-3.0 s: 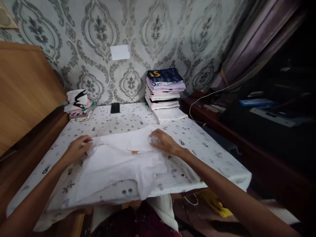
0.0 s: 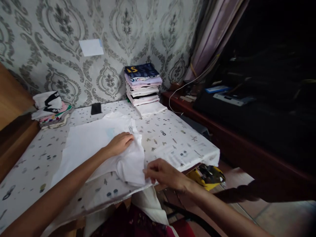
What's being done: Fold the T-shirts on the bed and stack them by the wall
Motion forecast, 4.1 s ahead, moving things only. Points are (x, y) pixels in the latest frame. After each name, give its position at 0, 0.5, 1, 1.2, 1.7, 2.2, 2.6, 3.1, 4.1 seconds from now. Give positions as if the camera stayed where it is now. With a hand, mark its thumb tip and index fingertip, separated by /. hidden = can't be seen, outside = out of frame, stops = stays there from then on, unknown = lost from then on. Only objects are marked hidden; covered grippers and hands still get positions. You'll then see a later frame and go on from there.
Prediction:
white T-shirt with small orange print: (101, 146) (111, 149) (113, 148) (111, 149) (107, 149) (106, 150) (105, 148) stops
left hand: (131, 139)/(134, 141) (131, 120)/(134, 120) (133, 120)/(134, 116) (132, 131)/(131, 124) (82, 139)/(76, 135) (88, 133)/(84, 129) (103, 149)/(107, 144) (117, 167)/(123, 163) (120, 167)/(125, 163)
right hand: (143, 167)/(150, 175) (141, 135)/(142, 135) (145, 133)/(143, 128) (139, 136)/(136, 130) (135, 142)/(133, 136) (135, 142)/(133, 137) (136, 149)/(132, 144) (144, 177)/(137, 176) (140, 166)/(137, 167)

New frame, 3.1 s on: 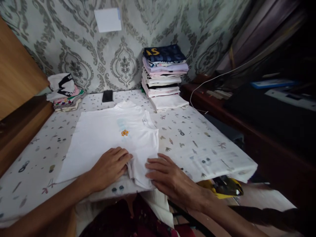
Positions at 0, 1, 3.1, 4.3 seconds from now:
white T-shirt with small orange print: (114, 140) (112, 142) (115, 126) (113, 130)
right hand: (155, 181)/(147, 179) (152, 169)/(148, 169) (152, 134)/(151, 125) (157, 144)/(152, 145)

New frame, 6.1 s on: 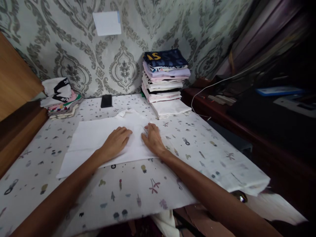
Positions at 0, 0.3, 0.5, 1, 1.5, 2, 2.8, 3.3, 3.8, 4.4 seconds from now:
left hand: (128, 136)/(132, 135) (135, 130)/(144, 128) (137, 129)/(140, 129) (132, 129)/(136, 128) (127, 144)/(129, 135) (93, 148)/(95, 137) (89, 124)/(91, 118) (90, 122)/(91, 123) (86, 127)/(90, 127) (118, 137)/(126, 133)
right hand: (143, 134)/(143, 129) (144, 135)/(141, 129) (145, 135)/(142, 128) (139, 136)/(137, 136) (139, 136)/(137, 131) (139, 137)/(138, 131) (140, 115)/(133, 109) (135, 105)/(132, 106) (141, 118)/(140, 120) (142, 134)/(138, 135)

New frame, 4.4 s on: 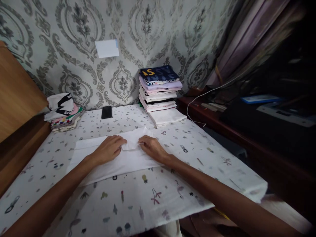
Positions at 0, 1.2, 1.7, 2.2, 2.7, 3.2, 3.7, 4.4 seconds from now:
white T-shirt with small orange print: (118, 156) (115, 156) (115, 155) (116, 155) (116, 156) (115, 155) (110, 157) (117, 154)
left hand: (118, 148)/(125, 144) (83, 142)/(87, 141) (119, 150)/(126, 147) (120, 147)/(124, 148) (110, 147)/(106, 138) (82, 144)/(83, 139) (63, 142)/(67, 142) (78, 143)/(77, 141)
right hand: (141, 144)/(138, 145) (124, 144)/(121, 138) (127, 136)/(124, 135) (127, 143)/(124, 138) (127, 143)/(128, 134) (125, 143)/(125, 135) (101, 160)/(102, 150) (72, 180)/(69, 179)

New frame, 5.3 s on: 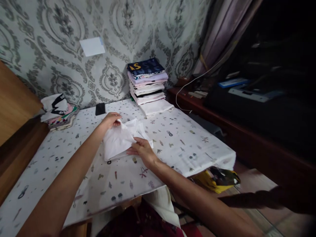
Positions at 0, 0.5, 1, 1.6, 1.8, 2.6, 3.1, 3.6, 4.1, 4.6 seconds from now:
left hand: (124, 117)/(121, 116) (128, 117)/(126, 120) (128, 127)/(130, 124) (110, 126)/(111, 126) (108, 126)/(111, 126) (104, 126)/(107, 126) (103, 128)/(105, 127) (113, 124)/(115, 123) (120, 124)/(121, 124) (119, 121)/(120, 122)
right hand: (129, 144)/(128, 142) (133, 146)/(136, 141) (133, 146)/(135, 142) (124, 159)/(126, 147) (105, 167)/(103, 155) (94, 171)/(98, 161) (94, 172)/(97, 163) (128, 135)/(125, 134) (127, 128)/(124, 127) (128, 128)/(125, 129)

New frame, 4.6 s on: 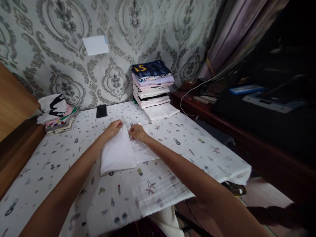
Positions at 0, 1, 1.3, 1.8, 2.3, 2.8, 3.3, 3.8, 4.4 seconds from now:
left hand: (121, 126)/(122, 127) (126, 136)/(130, 137) (127, 147)/(132, 151) (126, 143)/(129, 145) (128, 154)/(129, 151) (126, 166)/(127, 168) (125, 160)/(127, 152) (112, 142)/(111, 135) (109, 139)/(107, 132)
right hand: (132, 134)/(128, 135) (134, 137)/(131, 138) (136, 148)/(134, 149) (134, 144)/(131, 145) (134, 142)/(132, 144) (129, 142)/(127, 142) (127, 136)/(126, 135) (120, 140)/(119, 133) (127, 138)/(124, 131)

